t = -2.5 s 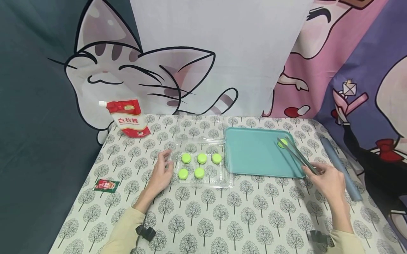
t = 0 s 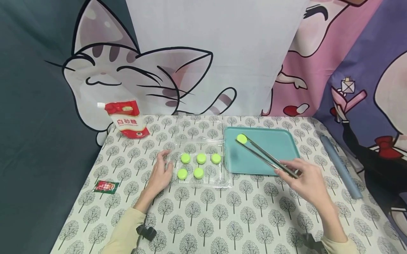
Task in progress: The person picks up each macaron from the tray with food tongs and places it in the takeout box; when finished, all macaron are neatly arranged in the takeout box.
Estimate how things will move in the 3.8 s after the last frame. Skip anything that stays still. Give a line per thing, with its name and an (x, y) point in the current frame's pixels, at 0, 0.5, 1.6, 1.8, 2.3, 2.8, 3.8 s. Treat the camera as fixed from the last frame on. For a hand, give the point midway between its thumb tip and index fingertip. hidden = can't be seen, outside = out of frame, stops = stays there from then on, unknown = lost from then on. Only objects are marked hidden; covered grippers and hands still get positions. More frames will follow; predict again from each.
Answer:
green macaron: (242, 139) (227, 152) (215, 171) stops
dark green food tongs: (267, 157) (255, 165) (236, 170) (236, 169) (247, 160) (268, 151) (309, 149)
right hand: (278, 169) (267, 175) (246, 174) (246, 173) (258, 167) (281, 161) (317, 158)

